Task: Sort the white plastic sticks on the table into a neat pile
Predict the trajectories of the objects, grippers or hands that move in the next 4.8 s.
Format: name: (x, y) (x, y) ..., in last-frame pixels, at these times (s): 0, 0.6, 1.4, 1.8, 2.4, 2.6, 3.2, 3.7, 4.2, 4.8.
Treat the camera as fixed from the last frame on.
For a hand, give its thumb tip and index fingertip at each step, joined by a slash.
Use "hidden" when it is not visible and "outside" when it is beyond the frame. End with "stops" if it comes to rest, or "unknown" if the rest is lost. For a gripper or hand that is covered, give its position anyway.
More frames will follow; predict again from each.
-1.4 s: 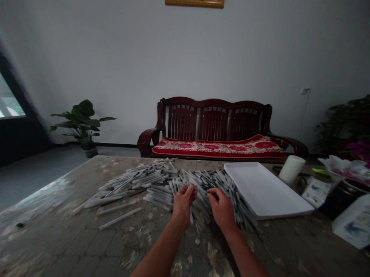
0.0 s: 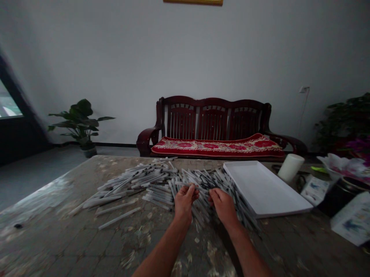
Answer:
white plastic pen barrel: (191, 189) (189, 189) (197, 189) (200, 191) (194, 189) (189, 187) hidden hidden hidden hidden
left hand: (196, 184)/(194, 188) (194, 183)/(190, 188) (201, 195)/(205, 190) (198, 185)/(201, 187) (197, 183)/(198, 189) (196, 184)/(196, 185) (164, 192)/(169, 187) (164, 198)/(168, 194) (193, 194)/(195, 192) (195, 183)/(196, 184)
right hand: (211, 190)/(207, 196) (211, 191)/(207, 188) (211, 193)/(206, 187) (207, 191)/(205, 196) (211, 192)/(207, 188) (211, 193)/(209, 182) (195, 206)/(189, 194) (198, 207)/(189, 202) (200, 197)/(199, 198) (207, 195)/(204, 203)

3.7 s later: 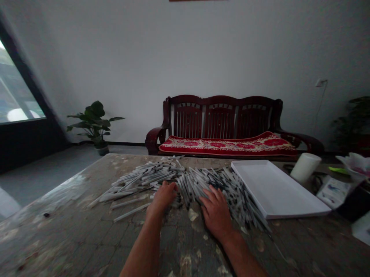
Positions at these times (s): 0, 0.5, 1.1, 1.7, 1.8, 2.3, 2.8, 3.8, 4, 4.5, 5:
white plastic pen barrel: hidden (201, 190) (199, 183) (196, 187) (197, 187) (197, 188) (198, 189) (194, 188) (195, 188) (197, 187) (193, 186)
left hand: (172, 195)/(176, 191) (200, 192)/(203, 190) (203, 181)/(204, 182) (202, 183)/(202, 186) (203, 183)/(202, 186) (202, 183)/(201, 185) (203, 184)/(202, 186) (199, 183)/(198, 187) (202, 184)/(201, 187) (200, 182)/(200, 186) (199, 182)/(199, 186)
right hand: (206, 205)/(197, 200) (208, 195)/(207, 196) (215, 193)/(212, 201) (215, 192)/(212, 190) (216, 191)/(213, 194) (215, 193)/(212, 193) (217, 192)/(213, 193) (222, 191)/(219, 188) (217, 192)/(215, 190) (214, 193)/(213, 197) (242, 189)/(240, 193)

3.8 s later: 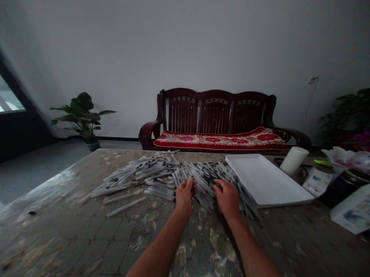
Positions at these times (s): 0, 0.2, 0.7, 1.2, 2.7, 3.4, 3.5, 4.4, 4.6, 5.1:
left hand: (194, 177)/(193, 180) (196, 178)/(195, 181) (195, 176)/(195, 180) (194, 176)/(193, 180) (170, 194)/(172, 192) (196, 181)/(196, 182) (196, 179)/(197, 180) (197, 178)/(198, 183) stops
right hand: (216, 184)/(213, 181) (211, 185)/(209, 183) (208, 186)/(207, 190) (235, 181)/(233, 185) (200, 198)/(193, 195) (211, 185)/(208, 188) (212, 186)/(208, 186) (211, 185)/(207, 188) (209, 187)/(207, 191) (210, 185)/(208, 184)

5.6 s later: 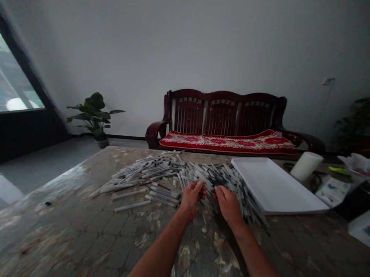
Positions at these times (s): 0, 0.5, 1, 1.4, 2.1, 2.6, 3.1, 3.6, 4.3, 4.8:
white plastic pen barrel: (199, 186) (198, 187) (197, 187) (197, 186) (210, 189) (211, 194) (192, 176) hidden hidden hidden
white plastic pen barrel: hidden hidden hidden hidden hidden hidden hidden hidden (195, 187) (206, 190)
left hand: (204, 181)/(204, 184) (204, 180)/(202, 185) (202, 179)/(201, 185) (203, 179)/(202, 185) (208, 193)/(208, 193) (211, 196)/(210, 198) (192, 183)/(197, 173) (168, 190)/(173, 189) (195, 189)/(196, 188) (207, 193)/(208, 191)
right hand: (216, 187)/(213, 195) (214, 190)/(211, 189) (215, 189)/(211, 189) (217, 187)/(213, 186) (225, 187)/(220, 179) (218, 192)/(217, 202) (218, 191)/(215, 181) (203, 197)/(197, 186) (206, 192)/(205, 192) (214, 188)/(214, 197)

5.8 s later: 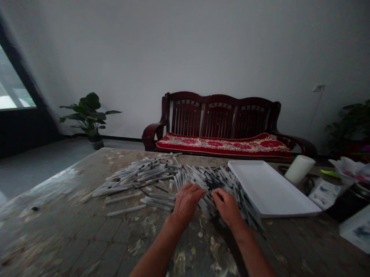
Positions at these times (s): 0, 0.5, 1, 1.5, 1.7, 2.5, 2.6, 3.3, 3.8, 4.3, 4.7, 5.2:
white plastic pen barrel: (204, 191) (204, 190) (204, 192) (205, 192) (203, 191) (192, 185) (192, 185) (194, 189) (197, 192) (196, 191) (194, 192) (201, 186)
left hand: (205, 195)/(206, 193) (205, 196)/(206, 193) (201, 194)/(201, 192) (202, 196)/(203, 193) (201, 196)/(202, 193) (194, 180)/(194, 182) (196, 180)/(194, 183) (198, 183)/(196, 187) (200, 183)/(201, 188) (196, 182)/(197, 189) (195, 181)/(195, 189) (200, 185)/(201, 185)
right hand: (212, 192)/(211, 198) (212, 192)/(208, 191) (217, 189)/(215, 196) (217, 188)/(215, 195) (219, 187)/(216, 194) (220, 189)/(217, 182) (218, 189)/(212, 187) (204, 195)/(202, 200) (204, 194)/(201, 206) (200, 196)/(197, 199) (198, 196)/(197, 202) (211, 188)/(206, 190)

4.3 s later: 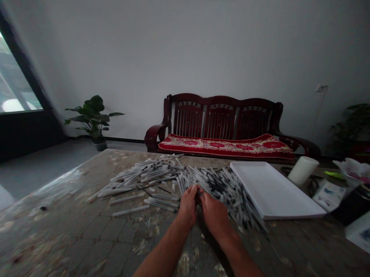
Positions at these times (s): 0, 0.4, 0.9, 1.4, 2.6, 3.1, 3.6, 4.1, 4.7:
white plastic pen barrel: (199, 192) (197, 193) (204, 188) (191, 186) (184, 184) (210, 194) (212, 202) (208, 201) (208, 203)
left hand: (199, 183)/(200, 190) (198, 182)/(198, 190) (203, 186)/(204, 186) (197, 183)/(191, 177) (178, 176)/(181, 179) (207, 196)/(208, 194) (212, 204)/(210, 207) (206, 201)/(207, 209) (212, 202)/(212, 203)
right hand: (203, 197)/(200, 200) (201, 198)/(200, 203) (214, 189)/(209, 191) (219, 188)/(219, 186) (213, 197)/(210, 198) (220, 188)/(214, 193) (213, 202)/(216, 214) (211, 203)/(209, 210) (213, 199)/(211, 212)

